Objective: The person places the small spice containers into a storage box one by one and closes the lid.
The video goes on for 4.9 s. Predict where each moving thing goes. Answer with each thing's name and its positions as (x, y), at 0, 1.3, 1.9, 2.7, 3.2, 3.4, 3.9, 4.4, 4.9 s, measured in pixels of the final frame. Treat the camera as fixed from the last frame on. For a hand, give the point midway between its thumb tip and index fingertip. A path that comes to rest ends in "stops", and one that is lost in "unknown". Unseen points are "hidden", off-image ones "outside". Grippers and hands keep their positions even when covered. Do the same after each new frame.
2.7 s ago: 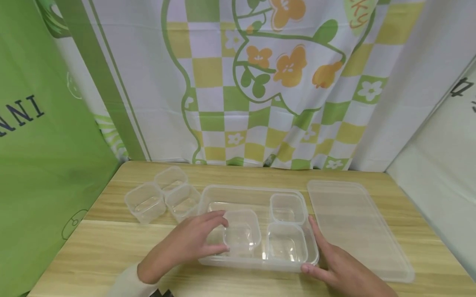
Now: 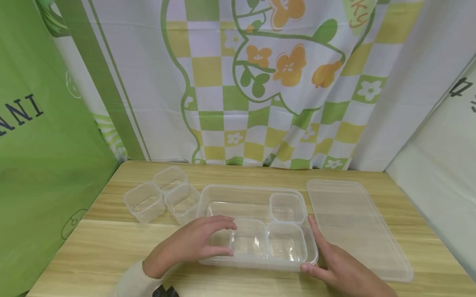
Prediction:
left hand: (238, 239) (239, 235) (222, 221) (178, 199) (162, 197) (155, 199) (146, 206) stops

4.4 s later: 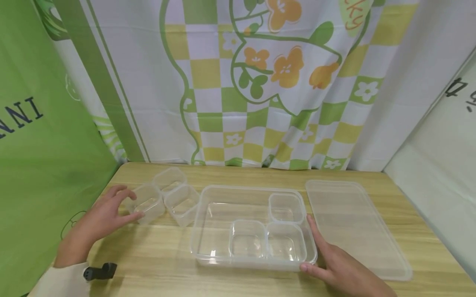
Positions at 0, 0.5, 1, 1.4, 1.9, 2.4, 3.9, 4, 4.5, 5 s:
small clear plastic container: (145, 203) (145, 204) (145, 203) (143, 204) (137, 199) (142, 189) (208, 194) (210, 195) (223, 195) (231, 197)
left hand: (145, 207) (145, 209) (142, 212) (140, 211) (132, 205) (136, 202) (200, 205) (203, 205) (215, 205) (222, 205)

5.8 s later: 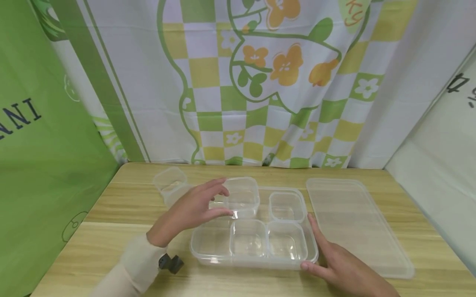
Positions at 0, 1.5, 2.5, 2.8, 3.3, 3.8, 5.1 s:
small clear plastic container: (241, 198) (250, 202) (252, 205) stops
left hand: (233, 204) (243, 207) (245, 209) (245, 210) (246, 209) (245, 203) (197, 199)

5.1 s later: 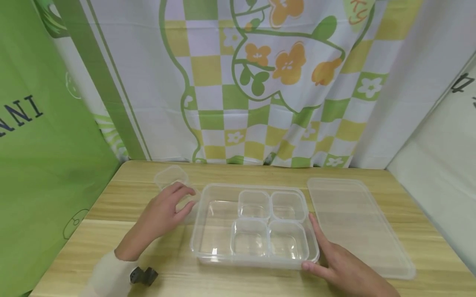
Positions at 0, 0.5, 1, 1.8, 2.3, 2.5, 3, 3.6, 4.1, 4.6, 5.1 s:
small clear plastic container: (185, 202) (185, 202) (185, 202) (184, 202) (184, 202) (183, 202) (180, 196) (181, 190) (184, 185) (200, 187) (210, 190)
left hand: (198, 198) (185, 198) (183, 201) (182, 208) (181, 206) (179, 205) (175, 198) (175, 194) (177, 191) (189, 193) (199, 196)

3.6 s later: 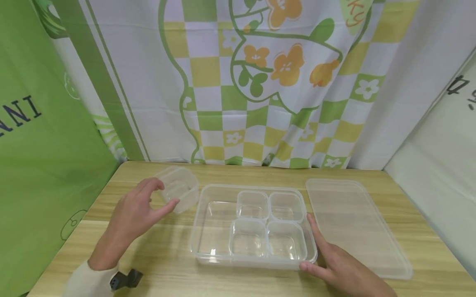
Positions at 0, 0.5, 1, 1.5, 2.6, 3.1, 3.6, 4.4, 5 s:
small clear plastic container: (179, 191) (183, 185) (198, 187) (208, 190) (218, 202) (219, 204) stops
left hand: (174, 194) (175, 191) (188, 194) (198, 196) (209, 205) (210, 207) (211, 209) (212, 209) (195, 189)

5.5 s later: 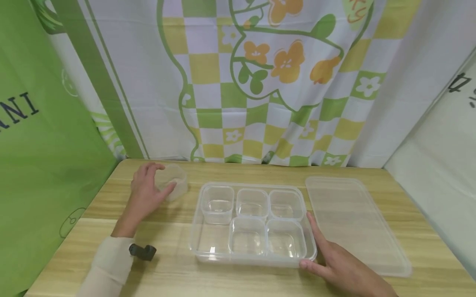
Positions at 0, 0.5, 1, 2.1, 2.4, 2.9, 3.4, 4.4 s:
small clear plastic container: (171, 181) (170, 182) (170, 182) (169, 181) (168, 180) (169, 178) (173, 177) (191, 198)
left hand: (174, 175) (172, 182) (171, 188) (167, 186) (166, 185) (167, 184) (168, 184) (183, 203)

